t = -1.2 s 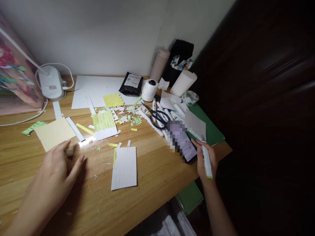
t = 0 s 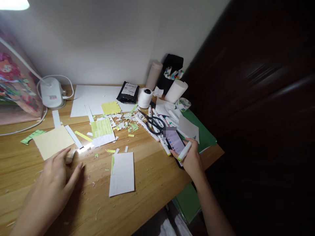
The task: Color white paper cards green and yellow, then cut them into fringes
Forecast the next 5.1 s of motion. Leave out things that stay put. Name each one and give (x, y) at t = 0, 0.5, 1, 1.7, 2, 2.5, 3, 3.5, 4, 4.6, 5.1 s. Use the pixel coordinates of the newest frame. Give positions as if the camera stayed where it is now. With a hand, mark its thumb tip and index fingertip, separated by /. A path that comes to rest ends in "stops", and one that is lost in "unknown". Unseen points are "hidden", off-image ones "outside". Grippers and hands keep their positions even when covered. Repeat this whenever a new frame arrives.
white marker with green end: (185, 151) (220, 142) (209, 137) (142, 159) (141, 171) (141, 171) (141, 170) (141, 170) (143, 169) (144, 171) (143, 173)
black smartphone: (176, 144) (210, 134) (200, 133) (199, 139) stops
right hand: (171, 151)/(185, 139) (204, 141)/(220, 134) (199, 135)/(209, 129) (127, 168)/(127, 162) (127, 175)/(126, 173) (126, 176)/(126, 173) (126, 177)/(125, 173) (126, 176)/(125, 173) (128, 172)/(128, 172) (129, 174)/(130, 175) (129, 174)/(129, 174)

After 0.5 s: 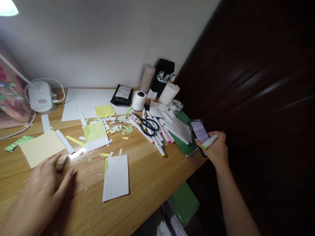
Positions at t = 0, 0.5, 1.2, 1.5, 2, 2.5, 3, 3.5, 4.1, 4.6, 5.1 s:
white marker with green end: (210, 142) (200, 137) (136, 161) (135, 174) (135, 174) (135, 172) (135, 172) (137, 171) (138, 174) (137, 176) (137, 176)
black smartphone: (201, 134) (192, 134) (191, 139) stops
right hand: (196, 141)/(210, 134) (191, 136)/(200, 129) (120, 171)/(121, 165) (121, 179)/(120, 176) (120, 180)/(120, 177) (120, 181)/(119, 177) (120, 180)/(119, 177) (122, 176)/(122, 175) (123, 177)/(124, 178) (123, 177)/(123, 178) (121, 180)/(122, 182)

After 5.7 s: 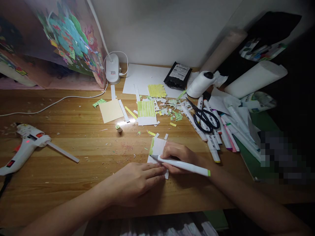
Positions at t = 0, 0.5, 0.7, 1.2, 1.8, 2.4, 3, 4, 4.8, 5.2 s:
white marker with green end: (182, 165) (185, 166) (185, 166) (184, 163) (185, 160) (185, 162) (184, 155) (183, 153) stops
right hand: (165, 162)/(166, 162) (165, 161)/(166, 161) (165, 161)/(166, 161) (166, 158)/(167, 159) (167, 155)/(169, 155) (167, 156)/(169, 157) (167, 151)/(168, 150) (168, 149)/(169, 146) stops

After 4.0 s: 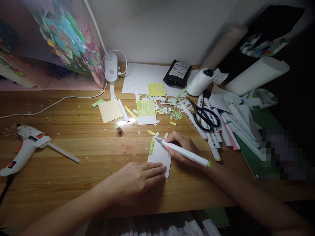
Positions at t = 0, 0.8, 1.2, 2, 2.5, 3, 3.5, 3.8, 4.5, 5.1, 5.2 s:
white marker with green end: (184, 152) (183, 150) (184, 151) (189, 152) (184, 165) (183, 160) (182, 153) (181, 153) (183, 152) stops
left hand: (153, 186)/(168, 177) (153, 186)/(168, 177) (152, 186)/(169, 177) (153, 186)/(169, 177) (152, 190)/(163, 180) stops
right hand: (168, 148)/(169, 145) (166, 147)/(168, 144) (167, 147)/(169, 145) (169, 146)/(171, 142) (165, 162)/(163, 158) (164, 156)/(163, 154) (165, 151)/(164, 147) (164, 151)/(164, 147) (165, 149)/(165, 146) stops

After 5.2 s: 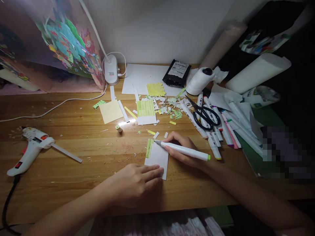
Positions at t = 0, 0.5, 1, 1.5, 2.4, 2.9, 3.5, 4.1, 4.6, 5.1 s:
white marker with green end: (184, 150) (183, 153) (184, 156) (184, 156) (184, 154) (184, 160) (182, 160) (183, 162) (184, 167) (184, 167)
right hand: (166, 148)/(166, 145) (165, 151)/(164, 148) (166, 153)/(165, 150) (166, 154)/(165, 151) (166, 150)/(166, 147) (165, 155)/(165, 154) (165, 154)/(163, 152) (164, 157)/(163, 155) (163, 162)/(163, 159) (162, 166)/(163, 163)

